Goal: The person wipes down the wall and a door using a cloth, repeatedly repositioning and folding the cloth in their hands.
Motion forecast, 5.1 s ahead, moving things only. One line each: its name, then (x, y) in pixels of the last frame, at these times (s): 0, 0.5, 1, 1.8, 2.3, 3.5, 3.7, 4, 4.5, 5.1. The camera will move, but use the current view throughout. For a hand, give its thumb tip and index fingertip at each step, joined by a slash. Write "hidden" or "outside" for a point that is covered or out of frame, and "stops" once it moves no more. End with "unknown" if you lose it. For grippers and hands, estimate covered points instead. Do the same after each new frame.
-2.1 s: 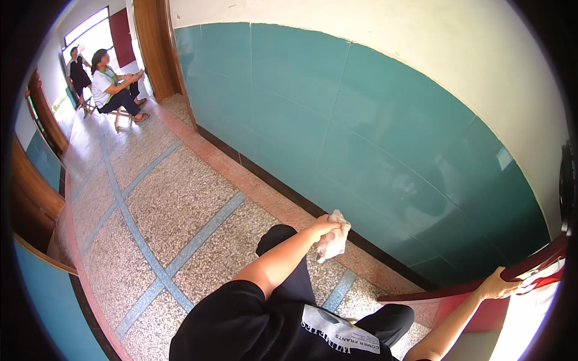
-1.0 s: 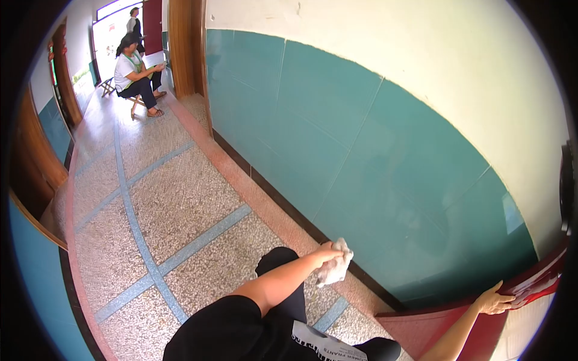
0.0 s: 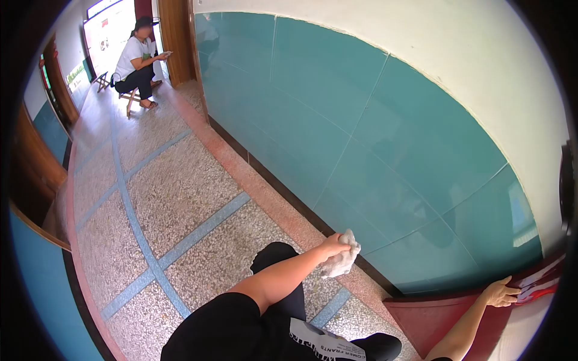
white cleaning cloth: (341, 256) (342, 256) (343, 257) (333, 261) (351, 302) (368, 306) (377, 329) (375, 332) (351, 321) (334, 321)
left hand: (348, 246)/(344, 235) (350, 246)/(346, 236) (350, 248)/(345, 237) (343, 253)/(337, 237) (355, 289)/(361, 281) (340, 282)/(342, 269) (328, 291)/(329, 283) (329, 297)/(330, 292) (334, 308)/(338, 299) (331, 310)/(341, 307)
right hand: (512, 272)/(520, 287) (512, 269)/(520, 284) (511, 268)/(520, 283) (506, 274)/(521, 281) (397, 312)/(399, 304) (376, 326)/(380, 318) (395, 326)/(392, 322) (397, 320)/(393, 320) (371, 332)/(364, 328) (348, 335)/(360, 324)

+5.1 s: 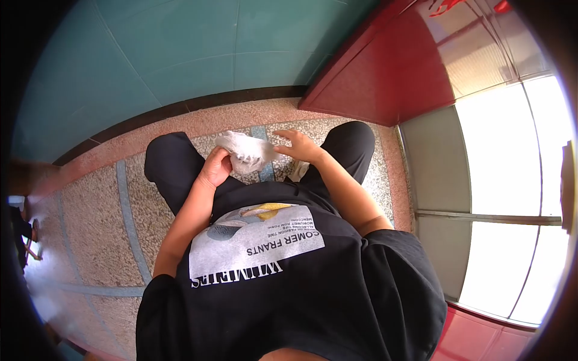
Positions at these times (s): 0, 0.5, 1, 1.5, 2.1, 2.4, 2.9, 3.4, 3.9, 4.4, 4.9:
white cleaning cloth: (246, 152) (238, 156) (242, 110) (225, 92) (143, 58) (194, 133) (241, 119) (246, 53) (228, 129) (211, 116) (220, 111)
left hand: (228, 145)/(237, 135) (227, 147)/(232, 142) (191, 88)/(191, 85) (188, 86)/(190, 81) (135, 108)/(127, 111) (130, 115)/(123, 121) (138, 108)/(130, 112) (138, 104)/(133, 106) (154, 96)/(153, 98) (159, 106)/(163, 108) (169, 110)/(167, 101)
right hand: (274, 150)/(276, 132) (239, 156)/(231, 143) (242, 102)/(245, 102) (234, 82)/(234, 86) (141, 63)/(142, 48) (199, 126)/(199, 118) (244, 109)/(246, 97) (250, 66)/(251, 56) (234, 118)/(235, 111) (217, 106)/(217, 99) (230, 91)/(226, 91)

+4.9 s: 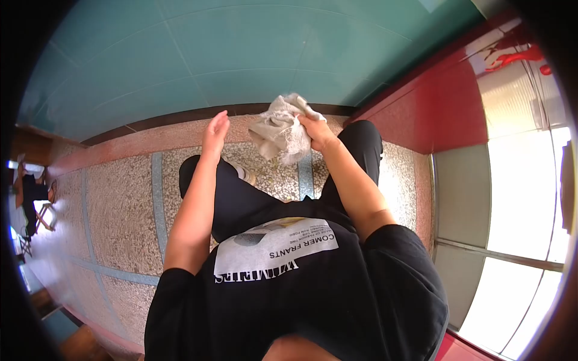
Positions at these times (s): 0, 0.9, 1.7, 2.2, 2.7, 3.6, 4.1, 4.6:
white cleaning cloth: (282, 130) (304, 134) (315, 115) (315, 126) (299, 97) (316, 124) (310, 143) (307, 140)
left hand: (229, 120)/(225, 109) (285, 109)/(283, 101) (323, 99)/(319, 98) (271, 103)/(263, 99) (277, 125)/(267, 126) (255, 114)/(279, 119) (273, 146)/(271, 140) (274, 152)/(276, 150)
right hand: (295, 112)/(289, 111) (318, 122)/(304, 120) (310, 126)/(314, 117) (369, 87)/(359, 76) (344, 120)/(341, 116) (363, 121)/(334, 116) (345, 136)/(350, 132) (335, 140)/(333, 139)

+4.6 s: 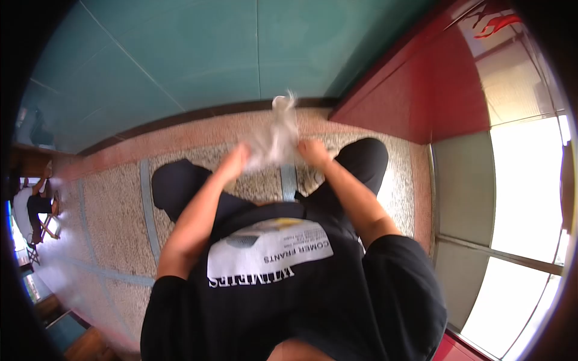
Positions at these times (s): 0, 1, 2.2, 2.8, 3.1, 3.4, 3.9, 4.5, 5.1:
white cleaning cloth: (274, 140) (269, 181) (247, 154) (238, 155) (242, 162) (242, 157) (247, 161) (248, 160) (252, 155)
left hand: (240, 155)/(242, 153) (234, 156)/(235, 156) (239, 143)/(241, 139) (241, 142)/(243, 137) (240, 141)/(242, 137) (238, 142)/(239, 138) (240, 142)/(241, 137) (240, 143)/(241, 138) (242, 141)/(250, 118)
right hand: (305, 137)/(303, 136) (298, 135)/(295, 137) outside (446, 301)/outside (494, 257)/(460, 337) (311, 321)/outside (233, 310)/outside (429, 204)/(464, 264) (261, 163)/(258, 145)

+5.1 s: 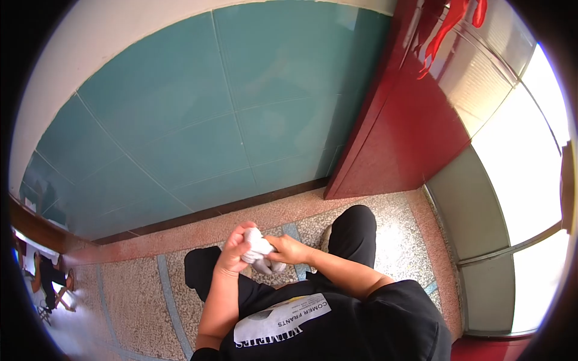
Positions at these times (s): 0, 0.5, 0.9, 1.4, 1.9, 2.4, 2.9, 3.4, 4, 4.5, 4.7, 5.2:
white cleaning cloth: (259, 250) (327, 98) (289, 64) (275, 184) (300, 122) (294, 35) (258, 186) (291, 239) (273, 243) (232, 121) (248, 143) (275, 218)
left hand: (249, 242)/(252, 220) (210, 214)/(210, 204) (212, 207)/(215, 198) (221, 215)/(221, 207) (211, 217)/(212, 208) (211, 208)/(213, 199) (216, 215)/(216, 207) (234, 231)/(232, 223) (273, 230)/(261, 211) (236, 121)/(228, 103) (256, 141)/(259, 130) (275, 208)/(269, 196)
right hand: (269, 255)/(263, 240) (347, 55)/(350, 47) (268, 49)/(275, 38) (264, 177)/(259, 170) (324, 74)/(319, 64) (272, 11)/(277, 5) (250, 184)/(250, 180) (289, 217)/(287, 208) (288, 188)/(285, 189) (311, 163)/(306, 164) (315, 168)/(309, 169) (320, 176)/(315, 177)

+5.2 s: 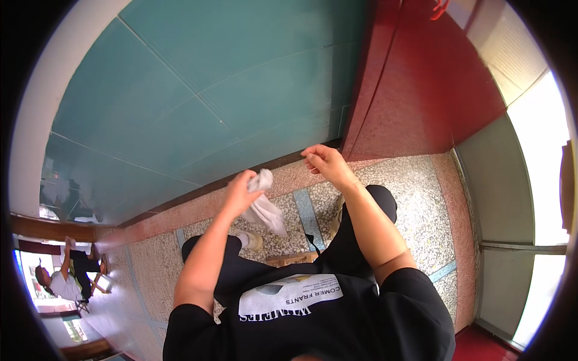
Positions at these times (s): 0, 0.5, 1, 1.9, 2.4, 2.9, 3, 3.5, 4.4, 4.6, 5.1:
white cleaning cloth: (264, 200) (279, 32) (313, 65) (251, 225) (252, 231) (258, 230) (260, 231) (248, 239) (254, 251) (246, 244) (258, 247)
left hand: (263, 190)/(255, 176) outside (338, 62)/(345, 58) (226, 217)/(236, 216) (248, 230)/(253, 223) (248, 229)/(249, 227) (248, 229)/(252, 229) (255, 239)/(255, 236) (243, 245)/(233, 228) (238, 243)/(230, 234) (241, 240)/(236, 234)
right hand: (309, 152)/(305, 153) (309, 152)/(305, 151) (299, 183)/(297, 184) (278, 193)/(279, 189) (254, 243)/(247, 218) (257, 231)/(261, 218) (257, 230)/(262, 218) (252, 251)/(244, 225) (241, 235)/(247, 229) (229, 228)/(235, 226) (224, 236)/(230, 230)

